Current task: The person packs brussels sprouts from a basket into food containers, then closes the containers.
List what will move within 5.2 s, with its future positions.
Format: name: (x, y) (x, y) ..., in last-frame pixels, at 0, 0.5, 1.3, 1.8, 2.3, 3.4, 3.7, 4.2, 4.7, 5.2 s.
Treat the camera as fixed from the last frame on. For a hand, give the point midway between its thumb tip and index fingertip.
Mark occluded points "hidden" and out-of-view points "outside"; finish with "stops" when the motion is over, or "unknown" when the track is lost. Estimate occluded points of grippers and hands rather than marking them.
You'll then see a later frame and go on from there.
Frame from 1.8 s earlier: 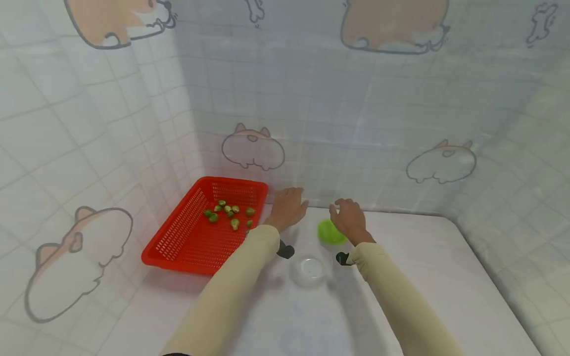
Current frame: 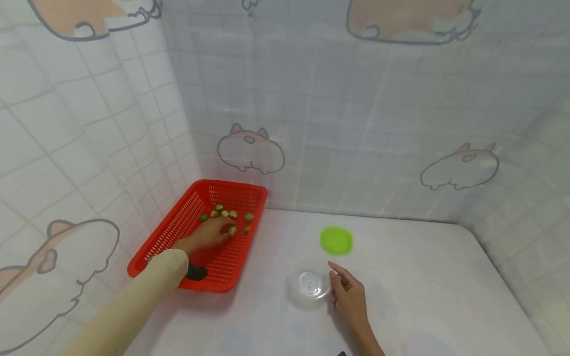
light green brussels sprout: (232, 230) (231, 229) (255, 229) (290, 252) (312, 267) (320, 274) stops
left hand: (225, 231) (225, 228) (246, 230) (283, 254) (305, 268) (313, 279) (312, 279) (311, 269) (290, 247) (243, 223)

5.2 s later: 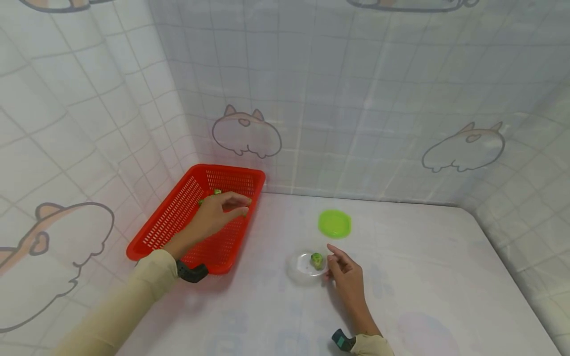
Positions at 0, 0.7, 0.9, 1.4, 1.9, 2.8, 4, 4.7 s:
green brussels sprout: hidden hidden hidden (209, 207) (210, 208) (210, 205) (223, 198) (239, 201)
left hand: (239, 207) (208, 204) (205, 204) (202, 206) (204, 208) (203, 206) (215, 200) (230, 202)

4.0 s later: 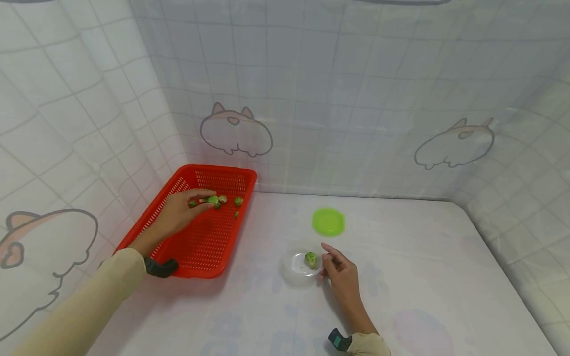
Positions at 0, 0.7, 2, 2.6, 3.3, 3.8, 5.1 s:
green brussels sprout: (213, 200) (229, 202) (268, 227) (291, 243) (309, 258) (312, 265) (303, 268)
left hand: (205, 201) (221, 204) (261, 231) (286, 248) (303, 262) (307, 271) (305, 268)

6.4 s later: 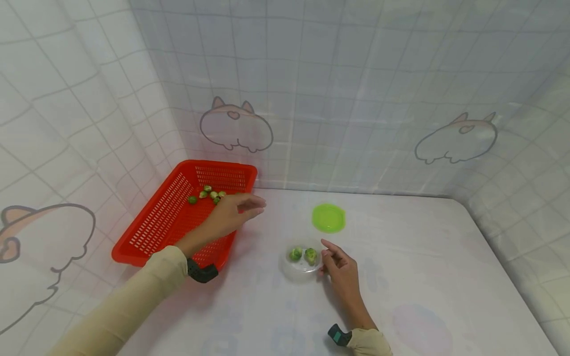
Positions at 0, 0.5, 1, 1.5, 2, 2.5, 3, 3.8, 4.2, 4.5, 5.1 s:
light green brussels sprout: (239, 197) (239, 197) (239, 197) (239, 197) (239, 195) (239, 195) (238, 194) (228, 191) (232, 191) (244, 194) (271, 213)
left hand: (255, 209) (229, 197) (226, 195) (228, 196) (231, 195) (232, 195) (231, 194) (220, 193) (224, 192) (236, 195) (263, 216)

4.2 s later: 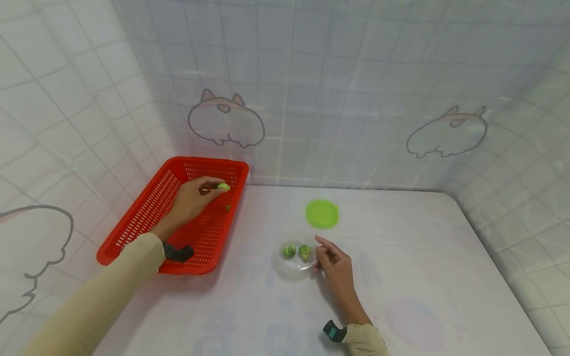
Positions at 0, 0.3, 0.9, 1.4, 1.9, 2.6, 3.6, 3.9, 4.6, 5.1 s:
light green brussels sprout: (224, 187) (236, 189) (263, 209) (289, 239) (301, 257) (303, 262) (301, 267) stops
left hand: (215, 189) (228, 191) (256, 212) (283, 242) (294, 261) (298, 269) (290, 251) (260, 212) (182, 195) (174, 199)

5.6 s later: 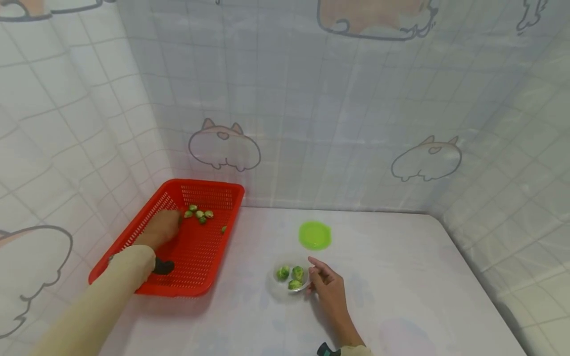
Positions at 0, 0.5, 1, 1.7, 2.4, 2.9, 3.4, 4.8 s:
dark green brussels sprout: hidden hidden hidden (182, 219) (206, 213) (250, 235) (283, 263) (301, 280)
left hand: (170, 228) (165, 228) (167, 229) (174, 221) (200, 217) (244, 240) (278, 269) (295, 284)

